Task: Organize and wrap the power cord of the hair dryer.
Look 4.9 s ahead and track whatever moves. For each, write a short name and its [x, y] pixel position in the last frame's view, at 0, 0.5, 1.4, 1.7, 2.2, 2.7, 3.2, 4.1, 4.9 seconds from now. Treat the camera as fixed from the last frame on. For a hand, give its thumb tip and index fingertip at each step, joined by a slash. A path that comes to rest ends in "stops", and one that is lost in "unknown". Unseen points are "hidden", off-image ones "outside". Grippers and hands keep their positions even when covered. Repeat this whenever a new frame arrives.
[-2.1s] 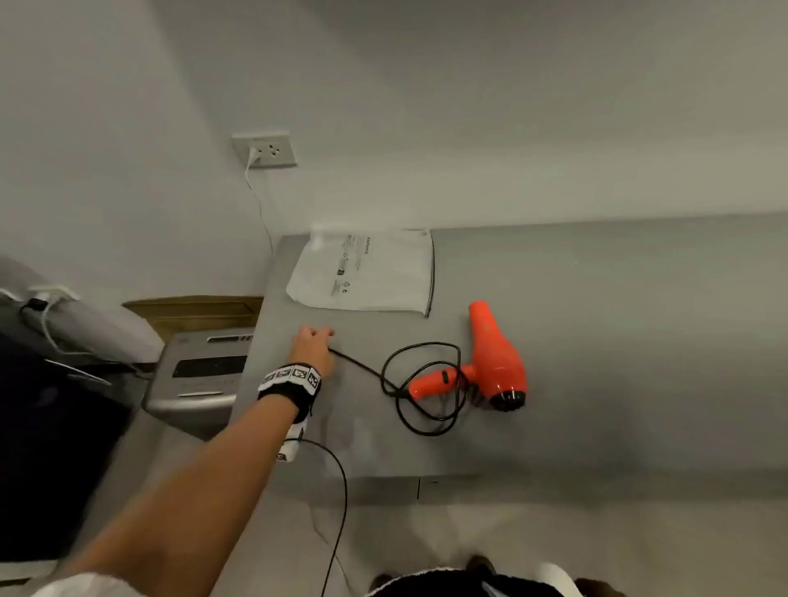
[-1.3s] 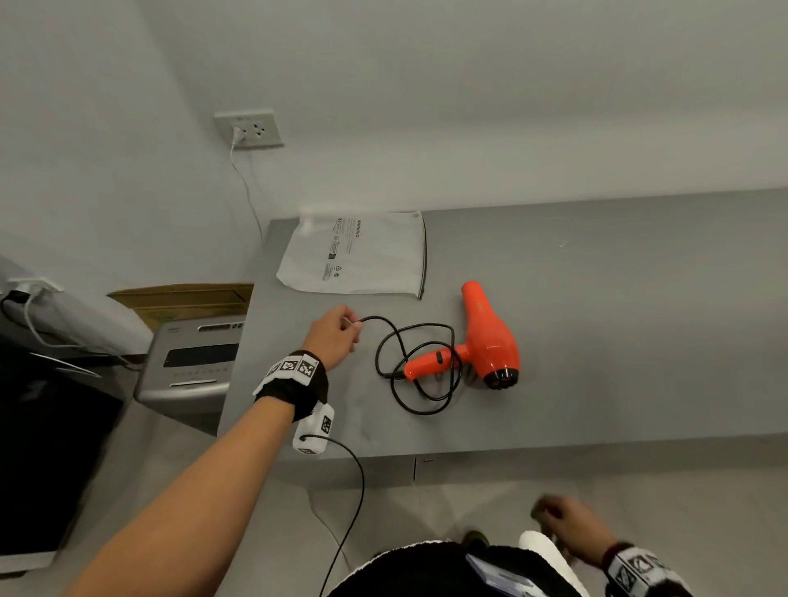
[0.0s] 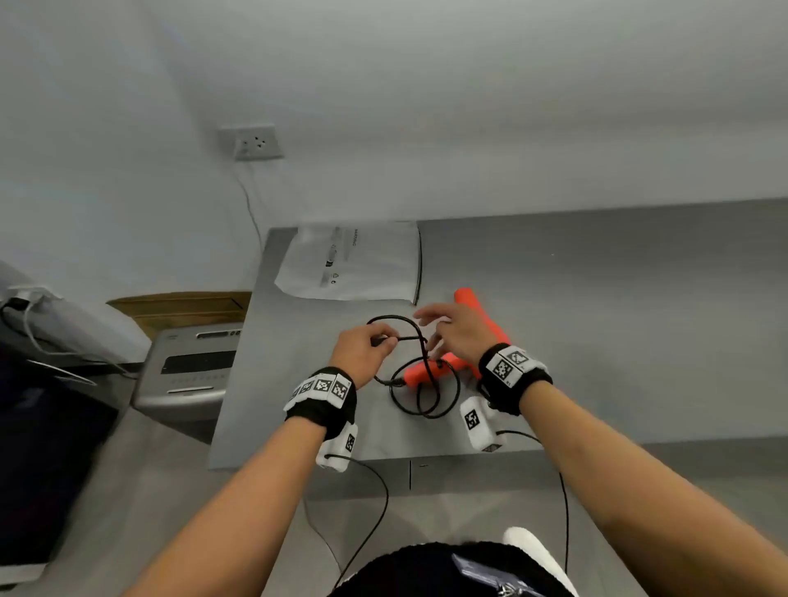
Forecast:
orange hair dryer: [489, 332] [489, 332] [489, 332] [489, 332] [488, 339] [496, 341] [453, 326] [453, 326] [440, 337]
black power cord: [415, 363] [396, 351] [397, 352] [414, 337] [430, 356] [437, 338] [425, 318] [396, 317] [373, 276]
left hand: [395, 339]/[399, 338] [350, 335]/[361, 324] [361, 331]/[385, 315] [335, 337]/[360, 316] [403, 349]/[406, 324] [410, 357]/[418, 375] [383, 351]/[387, 360] [351, 282]/[371, 256] [333, 297]/[340, 309]
right hand: [441, 327]/[415, 318] [457, 325]/[459, 335] [426, 361]/[423, 358] [484, 315]/[474, 314] [473, 287]/[463, 301] [489, 261]/[490, 267] [547, 227]/[569, 245] [403, 363]/[401, 352] [376, 268]/[366, 277]

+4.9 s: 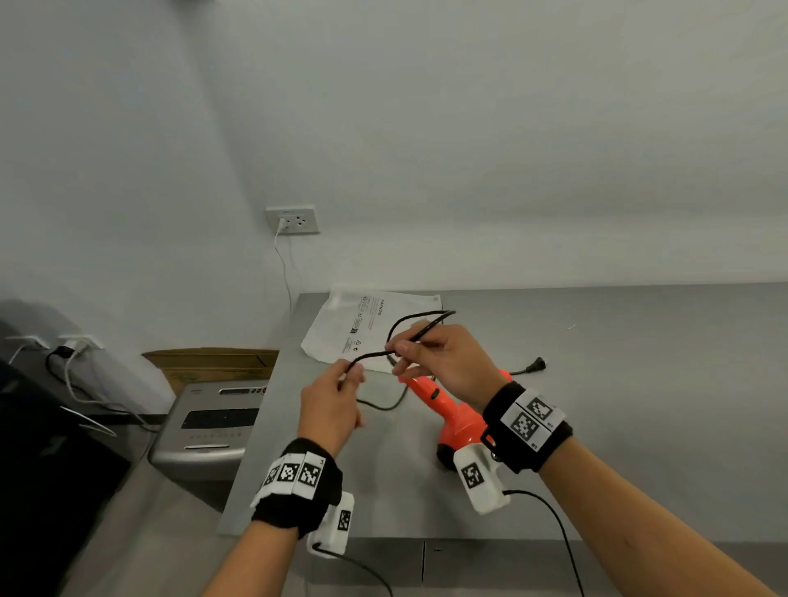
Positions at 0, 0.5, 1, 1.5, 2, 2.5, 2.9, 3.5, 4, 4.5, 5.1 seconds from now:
orange hair dryer: [458, 420] [462, 423] [486, 443] [409, 431] [428, 438] [436, 434] [432, 452] [432, 465] [441, 474] [446, 468] [448, 457]
black power cord: [396, 348] [411, 317] [451, 300] [465, 335] [425, 354] [445, 359] [446, 369] [416, 358] [442, 360] [443, 344] [416, 342]
left hand: [358, 365]/[364, 377] [401, 338]/[399, 336] [444, 326]/[460, 337] [421, 328]/[428, 342] [405, 320]/[421, 313] [431, 327]/[457, 338] [431, 337]/[437, 373] [423, 373]/[443, 331] [442, 335]/[449, 373] [438, 343]/[437, 371] [427, 348]/[430, 314]
right hand: [400, 343]/[391, 350] [394, 322]/[380, 340] [491, 236]/[494, 245] [506, 264]/[527, 285] [453, 402]/[457, 405] [455, 332]/[429, 316] [445, 342]/[450, 349] [439, 425]/[439, 424] [446, 363]/[422, 335] [439, 343]/[444, 352] [455, 386]/[463, 384]

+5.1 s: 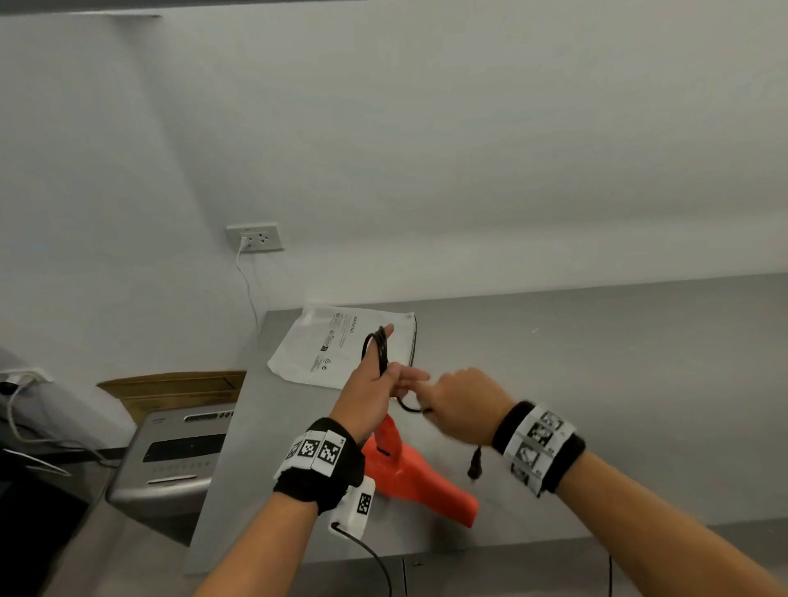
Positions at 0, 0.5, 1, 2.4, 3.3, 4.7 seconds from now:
black power cord: [382, 357] [424, 381] [392, 381] [411, 370] [395, 382] [386, 371]
left hand: [393, 361]/[394, 328] [426, 369]/[417, 396] [373, 357]/[376, 375] [392, 350]/[393, 373] [388, 359]/[382, 372] [362, 345]/[363, 359]
right hand: [422, 398]/[431, 395] [428, 371]/[427, 376] [466, 424]/[474, 440] [418, 362]/[417, 362] [514, 361]/[513, 378] [468, 431]/[472, 447]

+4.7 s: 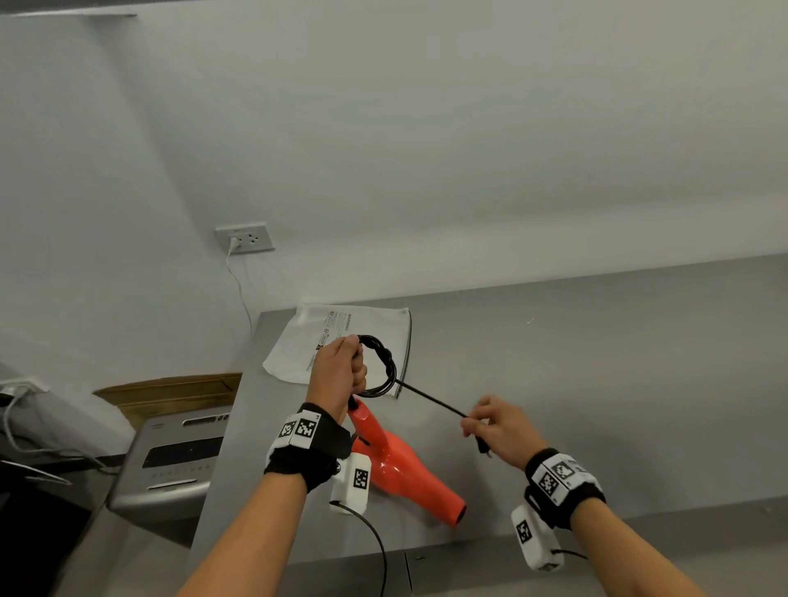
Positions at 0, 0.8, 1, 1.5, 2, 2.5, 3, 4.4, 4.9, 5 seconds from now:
orange hair dryer: [398, 470] [400, 472] [398, 474] [394, 473] [395, 464] [393, 460] [395, 457] [496, 439] [487, 416] [488, 414]
black power cord: [379, 368] [396, 354] [399, 355] [400, 370] [407, 363] [414, 357] [402, 362] [489, 429] [552, 441] [551, 446]
left hand: [355, 343]/[356, 356] [378, 336]/[391, 352] [387, 340]/[400, 358] [383, 339]/[396, 359] [333, 342]/[335, 331] [391, 341]/[395, 330] [392, 344]/[392, 333] [454, 456]/[457, 407] [454, 456]/[468, 428] [456, 455]/[470, 430]
right hand: [464, 425]/[468, 440] [403, 377]/[396, 403] [408, 375]/[402, 398] [408, 351]/[410, 338] [422, 351]/[420, 358] [427, 336]/[422, 346] [417, 345]/[402, 344] [501, 414]/[485, 395] [566, 445]/[556, 437] [564, 451]/[554, 443]

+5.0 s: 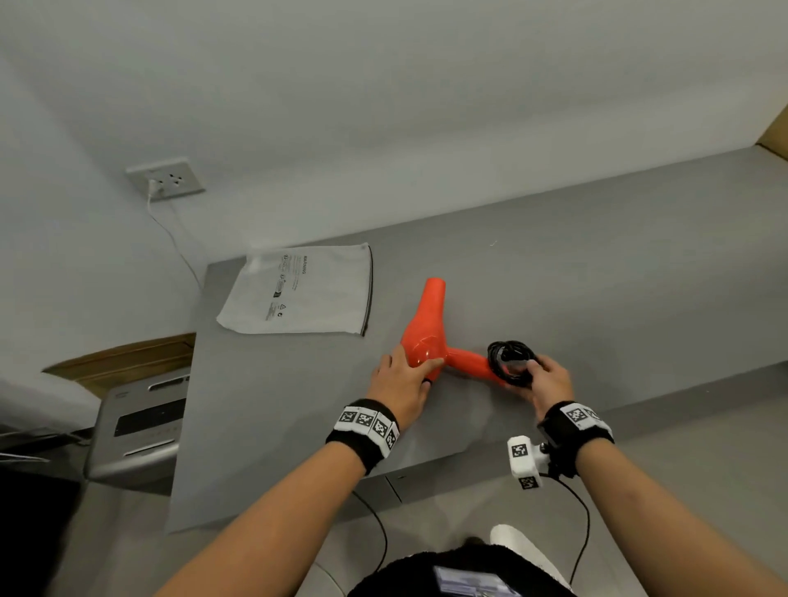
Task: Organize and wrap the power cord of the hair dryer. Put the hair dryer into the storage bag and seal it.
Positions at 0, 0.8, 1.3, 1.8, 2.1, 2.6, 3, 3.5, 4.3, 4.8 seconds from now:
orange hair dryer: [427, 340] [372, 326] [372, 326] [372, 326] [372, 326] [372, 326] [372, 326] [372, 326] [441, 249] [385, 310]
black power cord: [513, 363] [515, 350] [515, 350] [515, 350] [515, 350] [515, 350] [515, 350] [515, 350] [473, 374] [444, 435]
translucent zip storage bag: [303, 291] [303, 291] [343, 299] [320, 342] [298, 324] [342, 306] [347, 345] [339, 336] [308, 332] [300, 322]
left hand: [425, 383]/[438, 358] [349, 333]/[357, 322] [332, 288]/[341, 290] [274, 282]/[286, 288] [229, 296]/[237, 304] [284, 344]/[294, 344] [359, 340]/[346, 358] [325, 320]/[319, 337] [341, 314]/[336, 326] [367, 295]/[367, 306]
right hand: [529, 365]/[519, 359] [577, 552]/[582, 564] [474, 418]/[478, 429] [295, 276]/[297, 281] [352, 256]/[357, 259] [377, 253]/[372, 283] [359, 315]/[359, 342] [454, 358]/[464, 331] [473, 322]/[466, 334] [427, 369]/[421, 391]

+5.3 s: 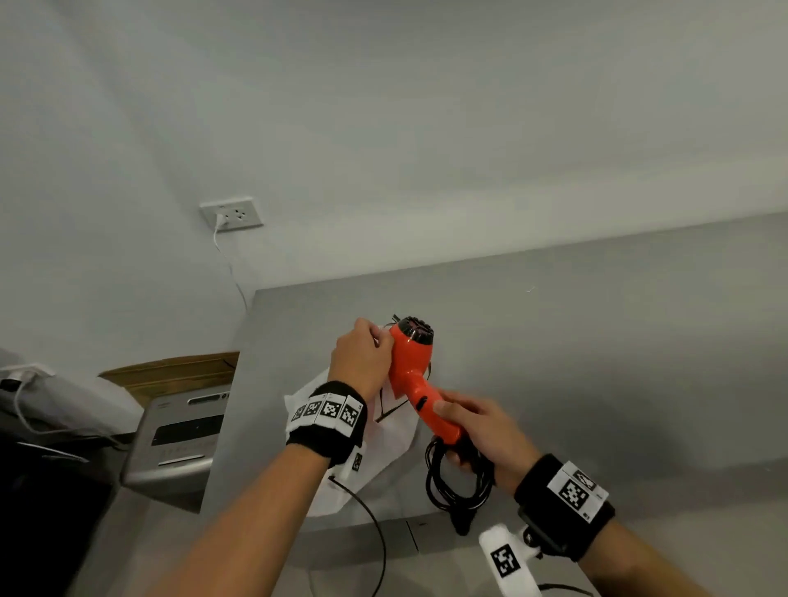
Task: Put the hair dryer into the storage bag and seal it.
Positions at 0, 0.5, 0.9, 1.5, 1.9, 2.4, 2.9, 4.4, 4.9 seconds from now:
orange hair dryer: [412, 367] [414, 355] [409, 368] [401, 388] [423, 377] [425, 405] [399, 402] [372, 397] [372, 405]
black power cord: [458, 476] [457, 425] [446, 417] [456, 415] [451, 410] [463, 339] [415, 371] [406, 362] hidden
translucent zip storage bag: [372, 431] [401, 362] [400, 380] [397, 394] [420, 423] [425, 414] [423, 380] [407, 363] [396, 373]
left hand: [385, 327]/[382, 337] [435, 397]/[431, 395] [439, 399]/[447, 395] [444, 417]/[455, 416] [416, 368]/[437, 367] [390, 359]/[423, 344] [346, 326]/[346, 321] [329, 322]/[334, 317] [333, 319]/[335, 315]
right hand: [437, 402]/[429, 387] [456, 386]/[450, 391] [454, 369]/[439, 376] [459, 403]/[446, 392] [450, 396]/[448, 421] [470, 379]/[465, 385] [481, 328]/[486, 333] [453, 276]/[448, 264] [356, 314]/[351, 314]

